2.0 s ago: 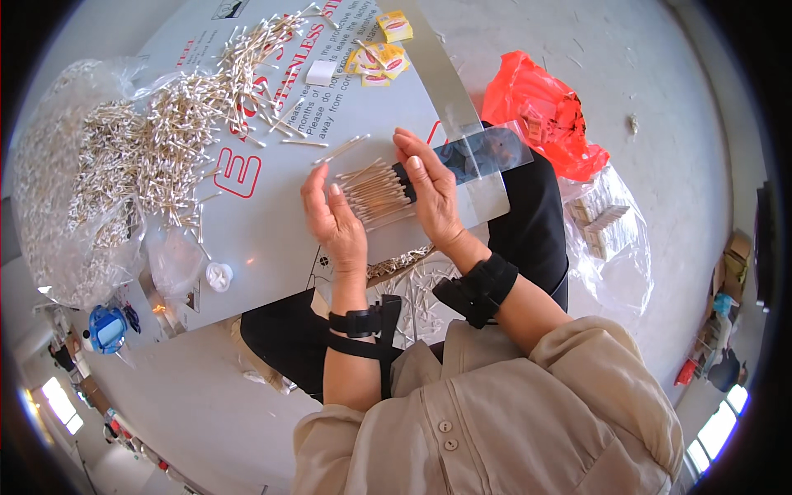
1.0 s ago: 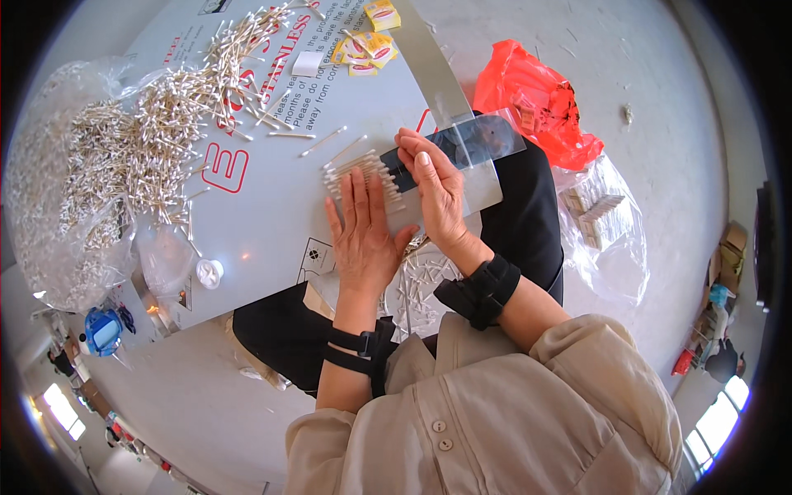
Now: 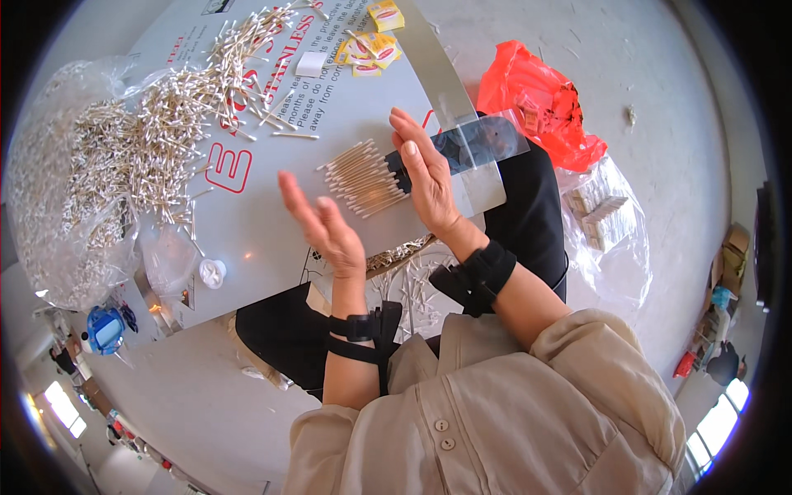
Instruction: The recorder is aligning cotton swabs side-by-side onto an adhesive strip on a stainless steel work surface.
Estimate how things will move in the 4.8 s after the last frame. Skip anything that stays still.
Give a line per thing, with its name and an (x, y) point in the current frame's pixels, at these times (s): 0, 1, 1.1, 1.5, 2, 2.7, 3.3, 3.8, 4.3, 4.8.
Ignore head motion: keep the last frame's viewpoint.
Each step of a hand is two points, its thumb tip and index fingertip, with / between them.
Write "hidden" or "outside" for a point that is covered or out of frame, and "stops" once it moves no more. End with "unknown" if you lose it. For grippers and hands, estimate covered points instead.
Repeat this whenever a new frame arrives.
row of cotton swabs: (365, 181) (376, 176) (378, 175) (378, 172) (378, 175) (378, 167) stops
left hand: (334, 189)/(297, 165) (326, 181)/(313, 146) (322, 188)/(310, 153) (326, 196)/(308, 161) (354, 193)/(316, 165) (412, 215)/(373, 170) (412, 212)/(375, 168) unknown
right hand: (409, 143)/(393, 118) (405, 133)/(392, 109) (407, 135)/(396, 110) (426, 128)/(408, 110) (423, 162)/(413, 135) (421, 188)/(418, 182) (419, 191)/(415, 184) (416, 187)/(413, 182) (415, 184)/(411, 175) (412, 176)/(408, 166)

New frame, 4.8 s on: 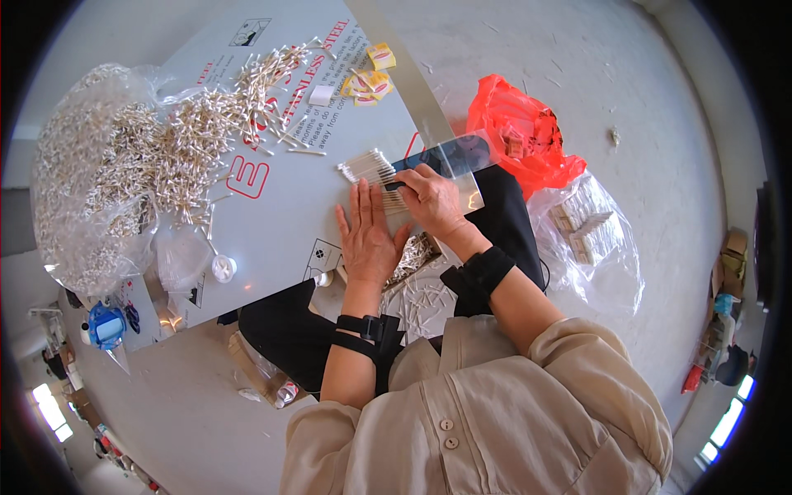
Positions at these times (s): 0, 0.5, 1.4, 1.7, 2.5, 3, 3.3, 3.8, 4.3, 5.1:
row of cotton swabs: (376, 181) (377, 182) (389, 195) (393, 200) (391, 200) (415, 174) (414, 174) (416, 174) (418, 173) (427, 167)
left hand: (406, 225)/(373, 185) (408, 226)/(374, 185) (408, 228)/(375, 186) (405, 226)/(373, 186) (362, 188)/(355, 167) (363, 168)/(363, 145) (390, 197)/(368, 163) (425, 204)/(402, 163) (425, 206)/(407, 163) (427, 188)/(416, 152)
right hand: (403, 190)/(400, 181) (397, 173)/(398, 174) (383, 166)/(383, 164) (404, 166)/(394, 160) (413, 168)/(399, 154) (443, 146)/(434, 131) (448, 181)/(437, 146) (439, 180)/(433, 160) (441, 170)/(445, 171) (445, 166)/(451, 165)

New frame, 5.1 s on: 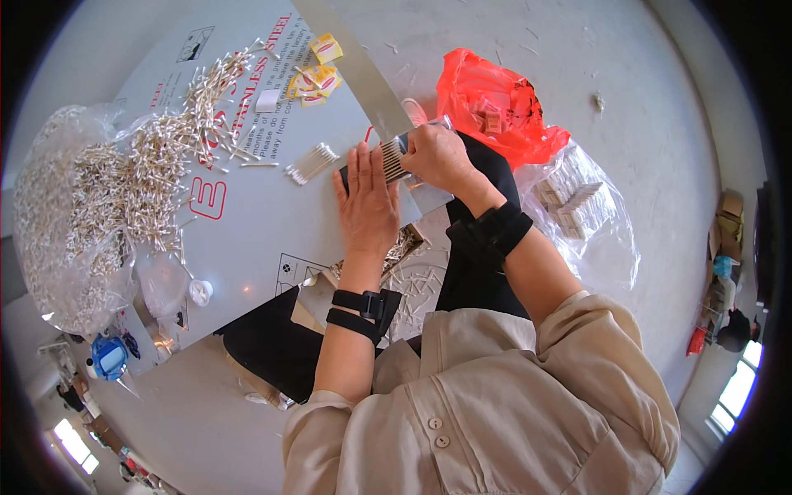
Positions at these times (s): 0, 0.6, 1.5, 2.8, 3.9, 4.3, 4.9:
row of cotton swabs: (390, 160) (393, 153) (395, 161) (395, 159) (400, 157) (404, 149) (394, 155)
small clear plastic sleeve: (424, 139) (425, 138) (419, 151) (440, 135) (440, 135) (441, 134) (433, 139)
left hand: (392, 183)/(375, 146) (414, 178)/(385, 142) (368, 151)/(346, 130) (381, 150)/(365, 128) (389, 153)/(380, 129) (404, 164)/(390, 126) (399, 185)/(388, 142)
right hand: (409, 156)/(416, 155) (407, 160)/(414, 158) (424, 131)/(418, 137) (410, 158)/(415, 159) (416, 153)/(426, 152) (418, 153)/(428, 153) (403, 156)/(409, 160)

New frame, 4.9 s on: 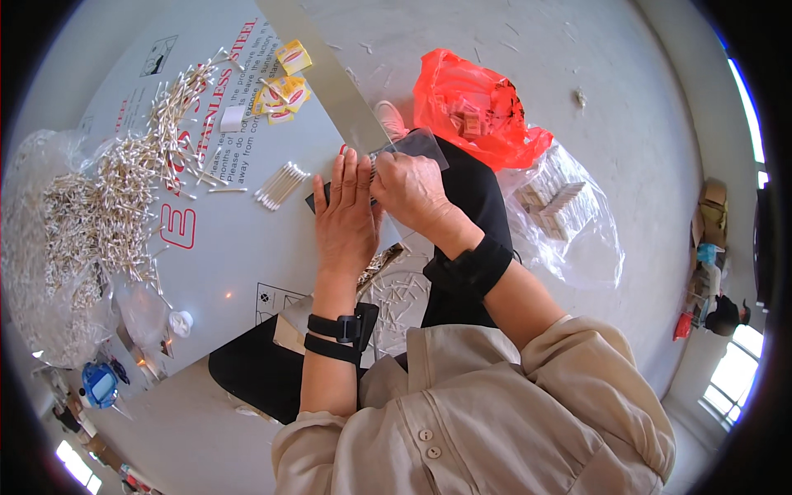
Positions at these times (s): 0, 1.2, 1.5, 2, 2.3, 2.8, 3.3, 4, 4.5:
small clear plastic sleeve: (412, 151) (411, 152) (410, 151) (402, 161) (398, 163) (392, 165) stops
left hand: (377, 202)/(363, 157) (352, 171)/(323, 145) (343, 172)/(323, 145) (361, 191)/(349, 195) (363, 196)/(354, 199) (358, 189)/(335, 172) (352, 166)/(326, 137) (387, 190)/(337, 152) (380, 194)/(342, 153)
right hand: (380, 172)/(387, 175) (384, 176)/(393, 176) (386, 172)/(395, 173) (424, 155)/(424, 163) (408, 155)/(414, 163) (403, 156)/(405, 158) (395, 151)/(394, 151) (400, 156)/(399, 159) (400, 159)/(398, 161)

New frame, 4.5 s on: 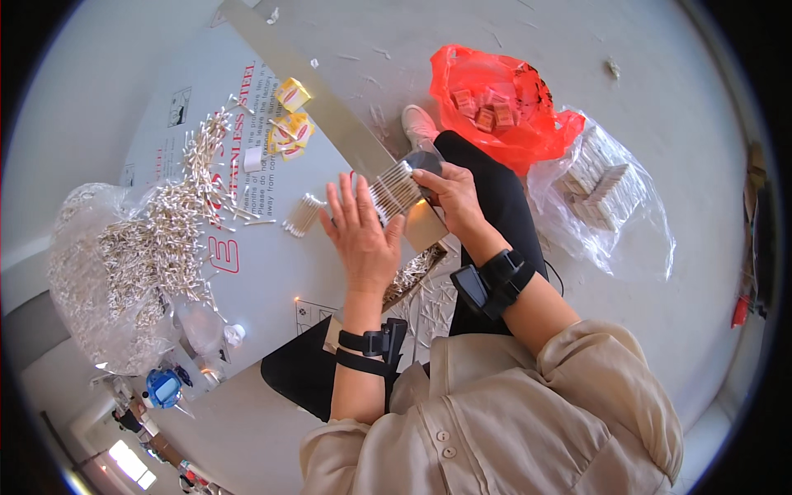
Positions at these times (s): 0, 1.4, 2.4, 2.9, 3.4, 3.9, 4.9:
yellow paper label: hidden (286, 134) (262, 137) (372, 206) (388, 197) (387, 198) (400, 190)
left hand: (397, 210)/(354, 176) (276, 131)/(267, 131) (250, 137)/(249, 140) (361, 198)/(358, 204) (374, 191)/(370, 197) (402, 219)/(353, 192) (430, 209)/(376, 173)

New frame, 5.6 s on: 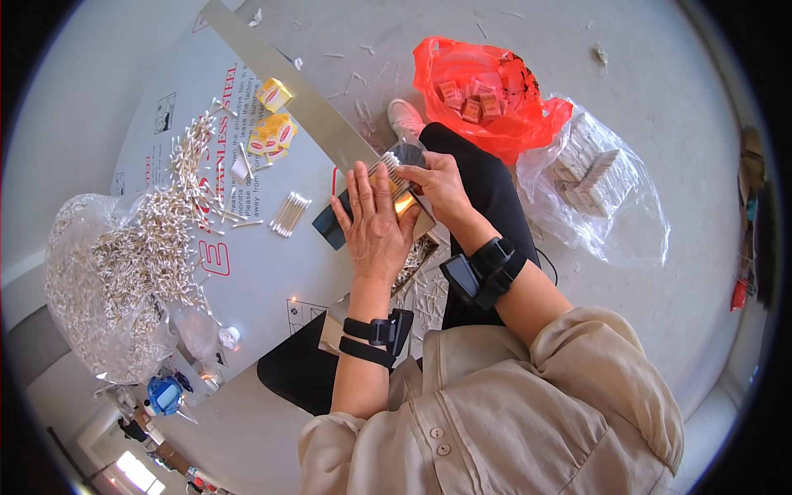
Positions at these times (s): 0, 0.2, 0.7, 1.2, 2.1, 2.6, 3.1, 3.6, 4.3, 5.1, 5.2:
small bunch of cotton swabs: (290, 214) (290, 214) (290, 214) (290, 214) (290, 214) (290, 214) (296, 233) (303, 250) (300, 255) stops
dark flat strip: (369, 194) (368, 196) (368, 196) (371, 195) (385, 182) stops
few loose cotton swabs: hidden hidden hidden hidden hidden hidden hidden (229, 203) (210, 227) (277, 221) (278, 226)
left hand: (418, 205)/(374, 165) (399, 212)/(339, 188) unknown
right hand: (397, 164)/(399, 171) (401, 166)/(407, 173) (404, 163)/(416, 174) (393, 145)/(396, 151) (413, 137)/(418, 134) (324, 203)/(302, 183) (330, 217)/(304, 197) (339, 247)/(315, 226) (343, 258)/(321, 245) stops

